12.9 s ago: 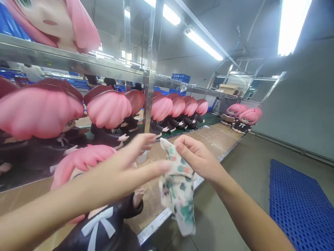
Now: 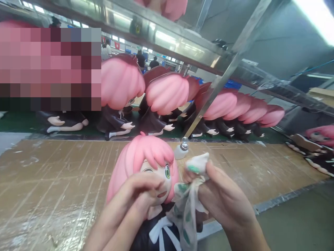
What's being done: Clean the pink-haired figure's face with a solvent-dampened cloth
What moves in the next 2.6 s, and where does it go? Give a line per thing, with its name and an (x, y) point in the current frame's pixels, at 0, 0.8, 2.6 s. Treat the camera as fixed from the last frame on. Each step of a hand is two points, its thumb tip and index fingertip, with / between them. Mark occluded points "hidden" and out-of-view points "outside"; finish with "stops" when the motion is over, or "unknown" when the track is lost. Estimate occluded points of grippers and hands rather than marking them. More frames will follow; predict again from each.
white cloth with green stains: (190, 195) (194, 204) (188, 147)
right hand: (206, 165)/(188, 180) (211, 193)/(186, 200) (187, 155)/(188, 150)

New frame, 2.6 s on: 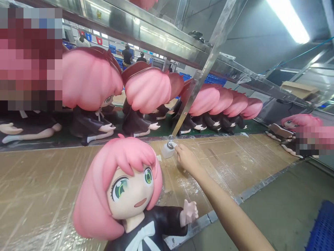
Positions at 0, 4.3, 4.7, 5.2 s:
white cloth with green stains: (174, 146) (134, 194) (133, 208) (130, 193)
right hand: (173, 154)/(174, 149) (120, 222)/(132, 204) (112, 236)/(128, 208) (116, 219)/(131, 207)

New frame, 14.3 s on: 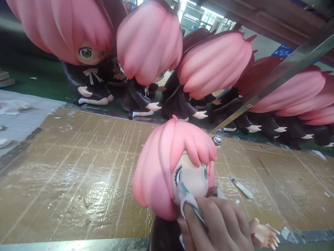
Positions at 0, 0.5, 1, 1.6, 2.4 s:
white cloth with green stains: (188, 202) (186, 183) (257, 224) hidden hidden
right hand: (183, 205)/(181, 195) (181, 198)/(182, 187) (304, 208)/(242, 214) unknown

